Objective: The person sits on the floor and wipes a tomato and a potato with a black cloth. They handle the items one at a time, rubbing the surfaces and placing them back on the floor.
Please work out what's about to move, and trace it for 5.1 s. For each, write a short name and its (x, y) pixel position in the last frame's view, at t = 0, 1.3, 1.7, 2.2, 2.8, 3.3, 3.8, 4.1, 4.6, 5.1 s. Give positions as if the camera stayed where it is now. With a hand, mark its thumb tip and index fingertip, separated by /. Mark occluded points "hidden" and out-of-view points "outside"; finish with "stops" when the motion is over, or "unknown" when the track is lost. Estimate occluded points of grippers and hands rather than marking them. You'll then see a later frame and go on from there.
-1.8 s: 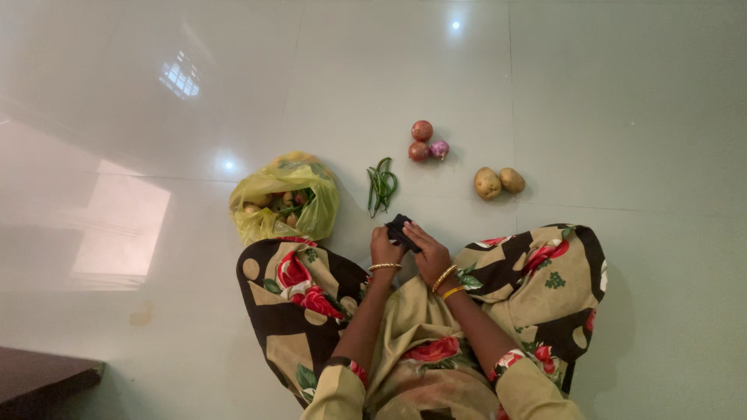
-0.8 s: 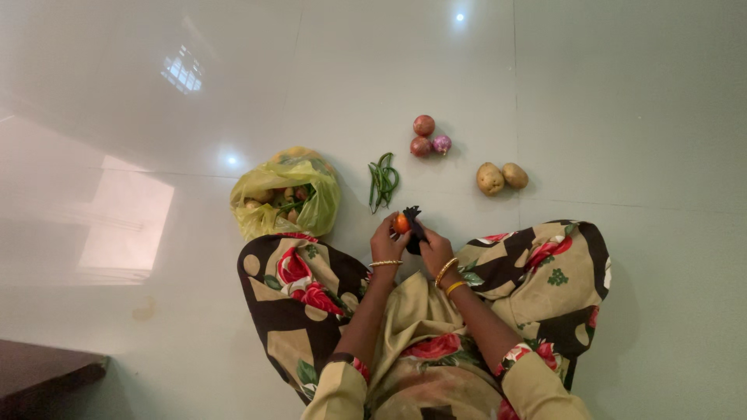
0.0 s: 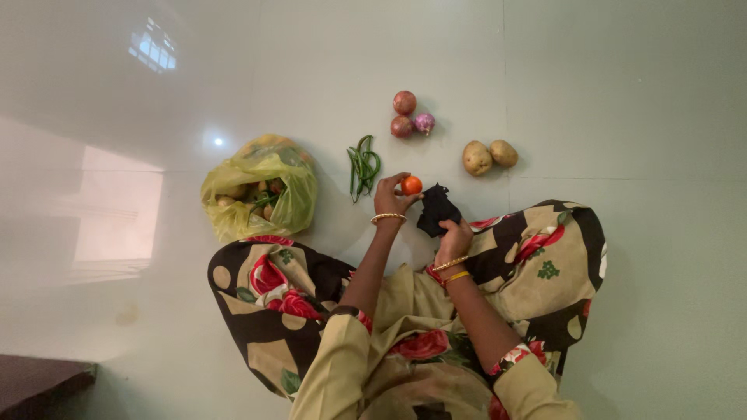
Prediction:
black cloth: (438, 210) (439, 216) (435, 219) (432, 219) (414, 228) (404, 221) (413, 219) (416, 221) (458, 199) (407, 227)
curved green chili: hidden hidden hidden hidden (414, 206) (417, 203) (429, 196) (438, 201) (418, 218) (419, 206)
left hand: (422, 195)/(405, 172) (271, 203)/(273, 198) (291, 201)/(282, 191) (242, 183)/(254, 178) (404, 233)/(407, 216) (394, 236)/(403, 219) (401, 234)/(400, 227) (404, 236)/(403, 230) (396, 228)/(393, 222) (407, 234)/(405, 227)
right hand: (442, 221)/(444, 211) (446, 227)/(447, 216) (442, 227)/(444, 217) (440, 226)/(442, 217) (421, 235)/(419, 228) (413, 230)/(409, 219) (420, 226)/(419, 220) (425, 223)/(427, 221) (473, 199)/(472, 196) (419, 224)/(416, 221)

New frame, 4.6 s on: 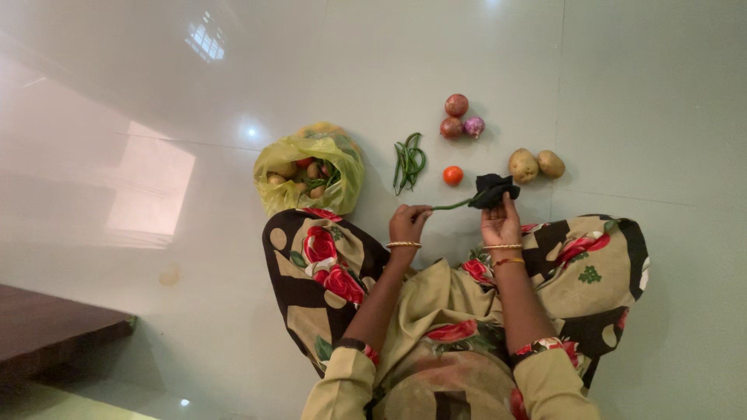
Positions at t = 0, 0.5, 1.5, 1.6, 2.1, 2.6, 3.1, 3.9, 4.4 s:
black cloth: (493, 191) (441, 214) (428, 234) (428, 235) (455, 212) (454, 214) (457, 216) (448, 216) (431, 218)
curved green chili: (452, 207) (455, 194) (395, 193) (395, 192) (386, 173) (390, 164) stops
long green chili: hidden hidden hidden hidden hidden hidden hidden (361, 181) (434, 197)
left hand: (430, 214)/(428, 208) (440, 221)/(438, 214) (397, 193)/(400, 191) (394, 193)/(397, 190) (394, 188)/(384, 176) (396, 169)/(389, 158) (304, 161)/(305, 157) (345, 195)/(353, 185) (425, 222)/(422, 221)
right hand: (509, 193)/(507, 190) (453, 212)/(450, 209) (432, 228)/(428, 224) (433, 228)/(430, 224) (481, 201)/(459, 194) (463, 211)/(459, 204) (464, 212)/(463, 205) (461, 210)/(454, 206) (439, 222)/(430, 213)

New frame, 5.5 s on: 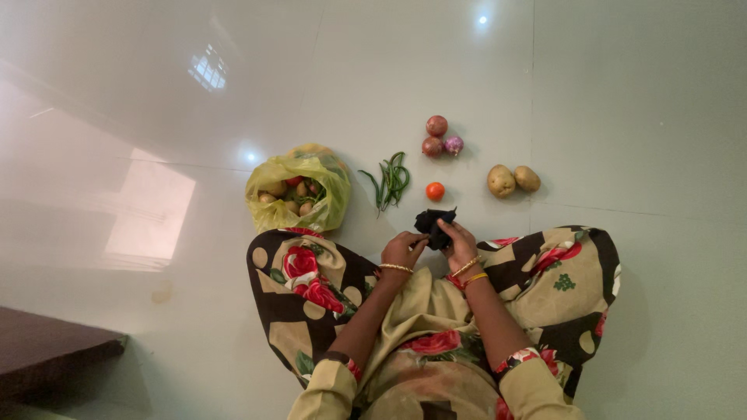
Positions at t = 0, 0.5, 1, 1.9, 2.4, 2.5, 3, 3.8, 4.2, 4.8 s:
black cloth: (434, 226) (432, 227) (458, 216) (420, 249) (420, 248) (421, 245) (429, 239) (430, 235) (430, 236) (433, 227)
long green chili: (444, 222) (441, 220) (420, 210) (398, 207) (387, 206) (380, 199) (388, 168) (396, 164) hidden hidden
left hand: (426, 243)/(426, 236) (426, 243)/(427, 237) (409, 227)/(409, 221) (422, 234)/(418, 224) (381, 198)/(384, 198) (374, 192)/(376, 190) (392, 183)/(386, 165) (400, 171)/(395, 162) (376, 166)/(375, 162) (380, 186)/(368, 171)
right hand: (443, 222)/(440, 219) (444, 221)/(441, 222) (470, 212)/(464, 208) (421, 237)/(413, 237) (420, 237)/(412, 237) (425, 235)/(417, 232) (436, 227)/(430, 225) (436, 223)/(429, 222) (437, 223)/(431, 224) (459, 206)/(435, 211)

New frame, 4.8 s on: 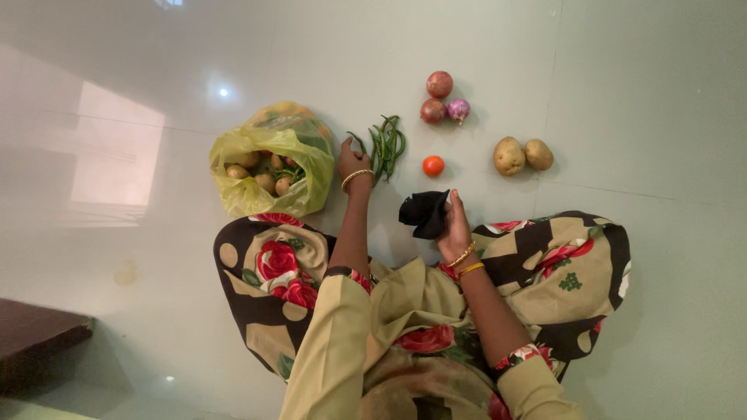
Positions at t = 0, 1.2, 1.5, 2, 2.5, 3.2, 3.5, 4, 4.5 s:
round brown potato: hidden hidden hidden hidden hidden hidden hidden (277, 174) (344, 219)
left hand: (365, 158)/(350, 140) (329, 195)/(321, 189) (332, 202)/(328, 194) (341, 183)/(341, 184) (278, 177)/(272, 172) (279, 172)/(275, 162) (286, 178)/(279, 181) (292, 171)/(262, 167) (365, 222)/(336, 199)
right hand: (456, 192)/(428, 195) (435, 210)/(428, 204) (437, 212)/(433, 207) (439, 212)/(438, 209) (446, 210)/(437, 204) (445, 206)/(437, 202) (443, 206)/(437, 202) (441, 209)/(430, 202) (449, 206)/(440, 197)

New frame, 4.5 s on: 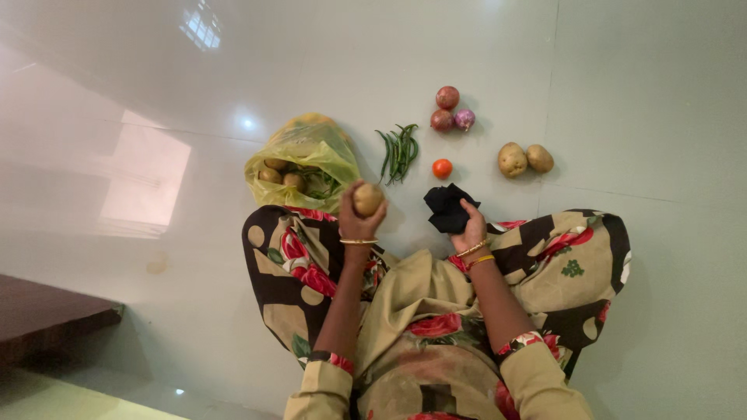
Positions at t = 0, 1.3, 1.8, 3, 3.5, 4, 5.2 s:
red tomato: (442, 168) (442, 168) (446, 167) (456, 155) stops
black cloth: (448, 209) (423, 199) (424, 204) (423, 202) (438, 200) (420, 203) (422, 200)
round brown potato: (368, 199) (418, 213) hidden (413, 208) (426, 205) (410, 208) (411, 208)
left hand: (387, 202)/(362, 181) (415, 203)/(419, 201) (420, 201)/(416, 200) (409, 205)/(418, 194) (432, 221)/(423, 192) (425, 218)/(415, 191) (425, 213)/(415, 191)
right hand: (463, 200)/(455, 193) (424, 212)/(423, 192) (445, 186)/(458, 162) (420, 227)/(424, 191) (448, 214)/(443, 190) (441, 218)/(429, 197) (437, 219)/(429, 198)

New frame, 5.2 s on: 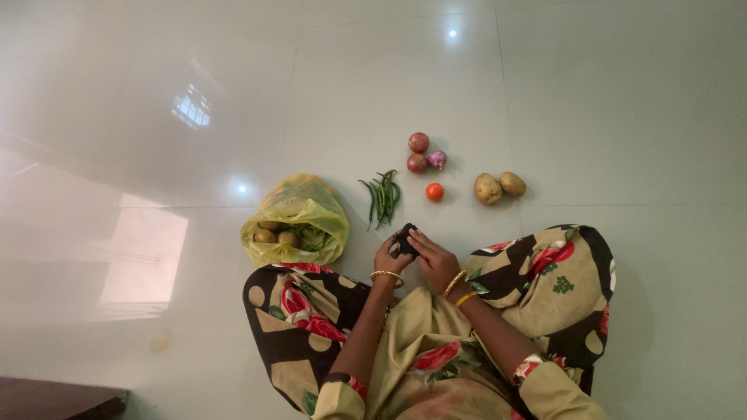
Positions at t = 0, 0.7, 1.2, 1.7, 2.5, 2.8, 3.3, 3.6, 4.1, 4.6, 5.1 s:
black cloth: (406, 239) (412, 236) (426, 228) (424, 229) (423, 228) (423, 230) (424, 230) (422, 229) (421, 229) (401, 236) (405, 232)
round brown potato: (398, 247) (407, 246) (432, 237) (430, 238) (430, 239) (430, 239) (429, 240) (428, 240) (412, 239) (404, 248) (408, 245)
left hand: (413, 250)/(401, 230) (417, 250)/(402, 228) (472, 367)/(491, 344) (449, 360)/(466, 339) (469, 364)/(487, 349) (483, 353)/(502, 341) (550, 324)/(570, 313) (435, 262)/(435, 246) (420, 251)/(402, 228) (419, 249)/(406, 242) (421, 248)/(403, 230)
right hand: (423, 256)/(412, 236) (424, 251)/(418, 228) (449, 227)/(434, 227) (447, 228)/(432, 228) (448, 229)/(432, 229) (447, 229)/(433, 230) (446, 230)/(431, 230) (443, 229)/(430, 232) (429, 231)/(423, 226) (413, 244)/(406, 231) (417, 242)/(411, 227)

